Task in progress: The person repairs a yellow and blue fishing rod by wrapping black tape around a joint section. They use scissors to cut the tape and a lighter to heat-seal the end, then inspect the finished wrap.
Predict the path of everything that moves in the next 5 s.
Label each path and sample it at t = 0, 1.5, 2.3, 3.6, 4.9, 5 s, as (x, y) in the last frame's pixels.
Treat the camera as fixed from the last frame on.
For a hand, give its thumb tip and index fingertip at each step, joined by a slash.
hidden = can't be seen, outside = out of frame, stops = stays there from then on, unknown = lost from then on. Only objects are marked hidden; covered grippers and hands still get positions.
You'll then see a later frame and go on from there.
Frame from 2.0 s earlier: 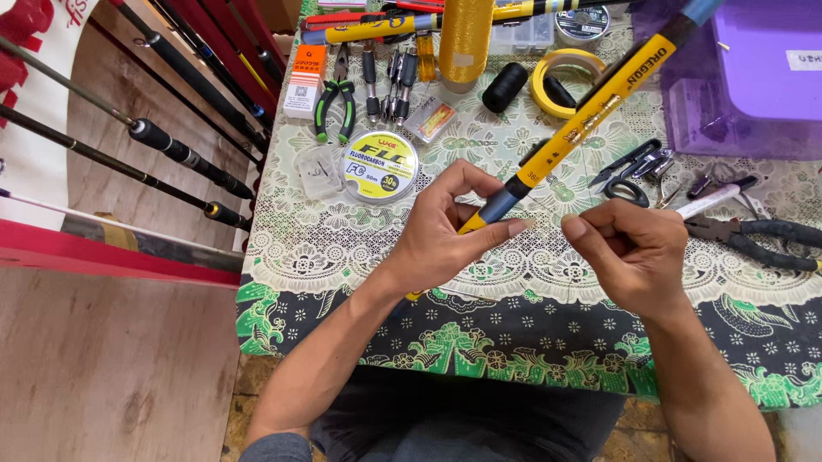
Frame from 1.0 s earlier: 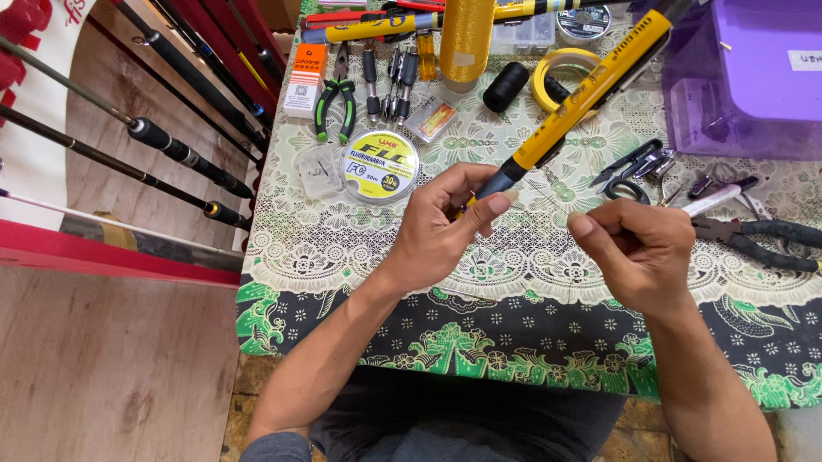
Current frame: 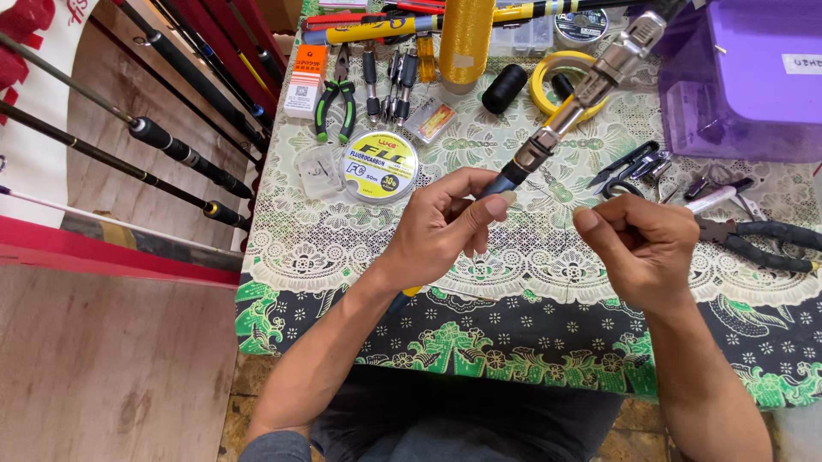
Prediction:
left hand: (503, 202)/(508, 198) (495, 194)/(510, 189) (497, 198)/(518, 196) (492, 190)/(514, 182) stops

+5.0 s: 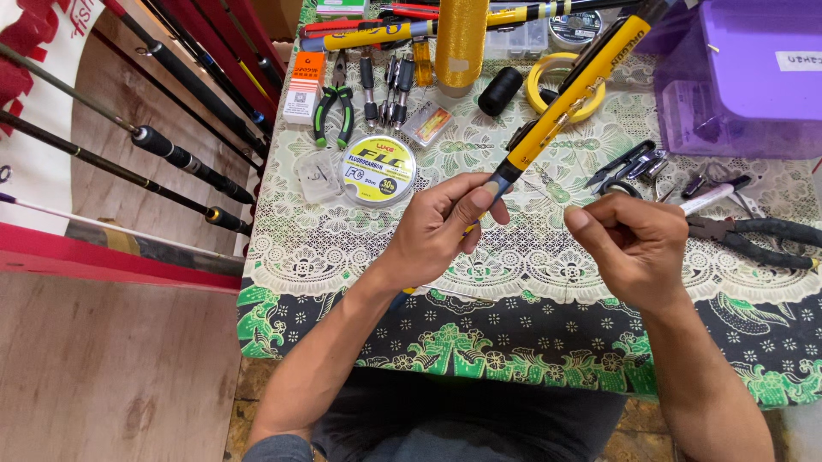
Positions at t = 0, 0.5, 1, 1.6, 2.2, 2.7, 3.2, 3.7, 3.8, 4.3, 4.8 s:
yellow and blue fishing rod: (534, 144) (538, 145) (540, 149) (540, 148) (535, 148) (523, 142) (507, 138) (507, 135) (505, 136) (529, 145) (538, 149)
left hand: (488, 195)/(509, 187) (503, 209)/(501, 196) (515, 222)/(505, 185) (500, 209)/(500, 197) (503, 214)/(500, 185) (487, 197)/(497, 188) (502, 206)/(479, 184) (479, 187)/(492, 185) (491, 199)/(492, 185) (485, 192)/(502, 196) (504, 212)/(498, 195)

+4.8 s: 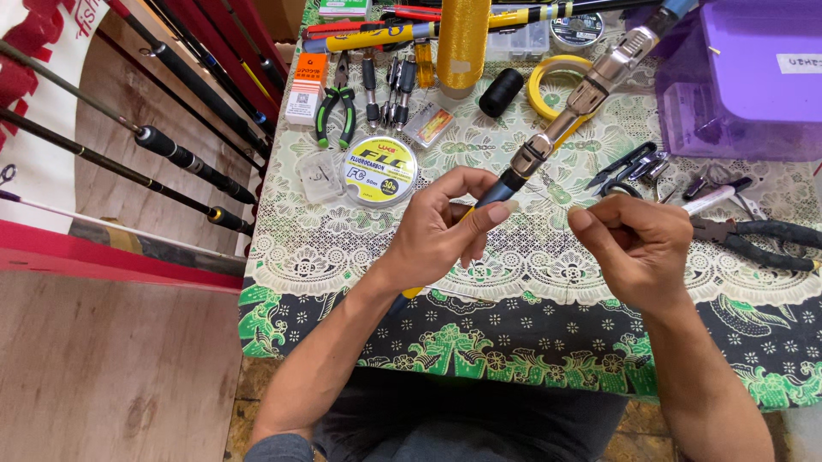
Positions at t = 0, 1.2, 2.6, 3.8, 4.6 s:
left hand: (505, 212)/(499, 195) (493, 196)/(510, 195) (519, 221)/(513, 196) (515, 214)/(504, 182) (508, 211)/(518, 208)
right hand: (572, 211)/(587, 238) (569, 214)/(584, 241) (565, 218)/(576, 241) (547, 225)/(553, 256) (563, 222)/(570, 242)

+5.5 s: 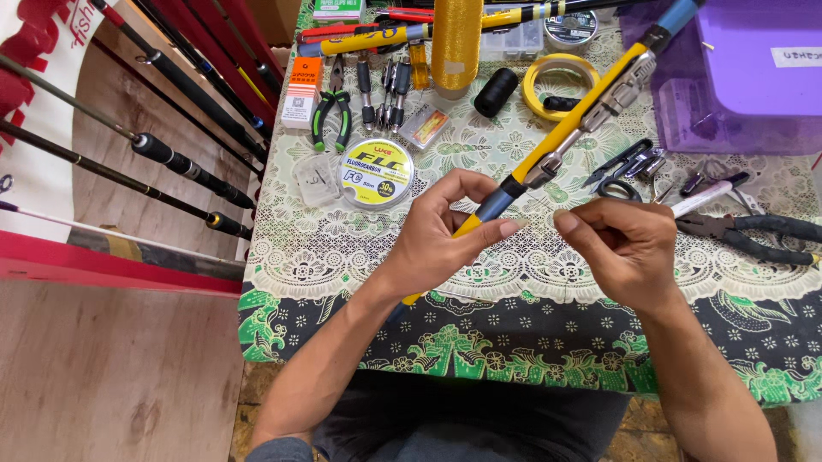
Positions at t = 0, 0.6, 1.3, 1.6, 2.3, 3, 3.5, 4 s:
yellow and blue fishing rod: (542, 157) (533, 150) (528, 148) (527, 147) (541, 158) (552, 162) stops
left hand: (515, 227)/(499, 197) (490, 199)/(511, 194) (486, 198)/(507, 193) (507, 215)/(498, 184) (520, 225)/(507, 193) (524, 232)/(507, 200) (519, 224)/(514, 202) (508, 224)/(515, 204)

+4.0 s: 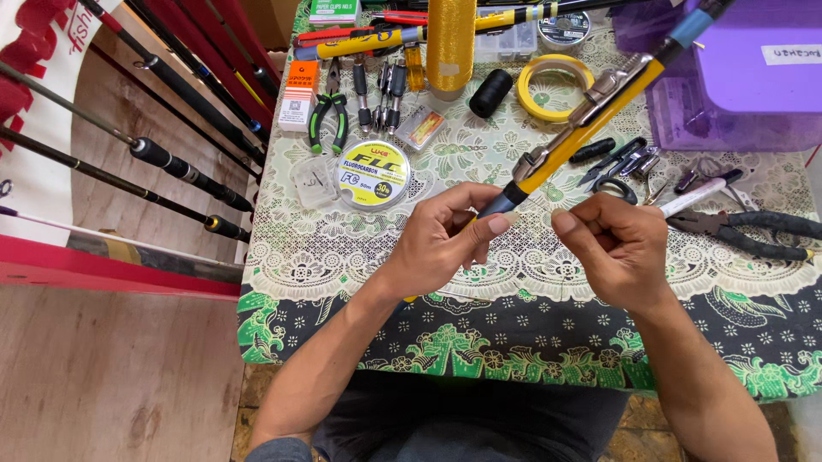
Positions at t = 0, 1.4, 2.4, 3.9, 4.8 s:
yellow and blue fishing rod: (548, 163) (550, 163) (569, 176) (606, 166) (514, 134)
left hand: (501, 223)/(508, 203) (506, 218)/(513, 207) (512, 226)/(532, 215) (559, 235)/(575, 197) (495, 203)/(486, 162)
right hand: (556, 215)/(567, 239) (551, 215)/(556, 237) (552, 218)/(547, 216) (573, 202)/(560, 201) (620, 153)/(613, 131)

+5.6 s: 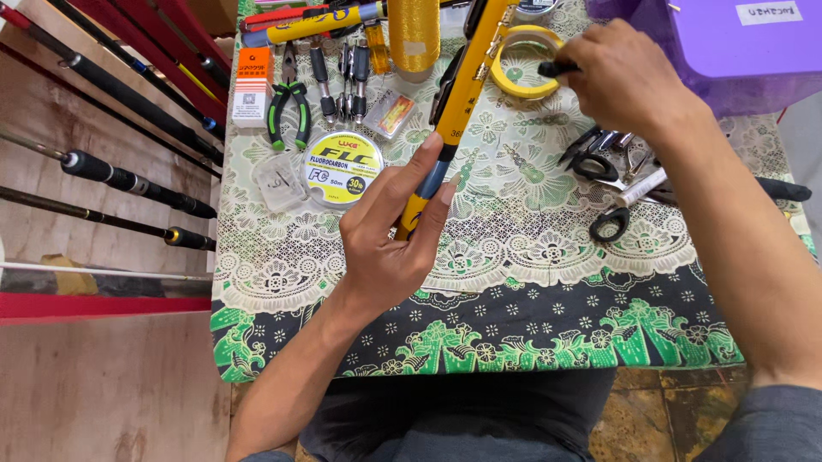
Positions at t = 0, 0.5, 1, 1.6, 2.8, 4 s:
yellow and blue fishing rod: (457, 113) (467, 120) (481, 125) (449, 129) (434, 122) (446, 127)
slim black thread spool: (560, 68) (530, 70) stops
left hand: (452, 190)/(435, 148) (458, 192)/(441, 148) (466, 194)/(454, 153) (448, 179)/(436, 139) (437, 169)/(421, 127) (448, 176)/(433, 135)
right hand: (562, 76)/(558, 58) (582, 68)/(579, 48) (698, 151)/(699, 138) (501, 255)/(494, 235) (471, 198)/(474, 209) (588, 273)/(581, 259)

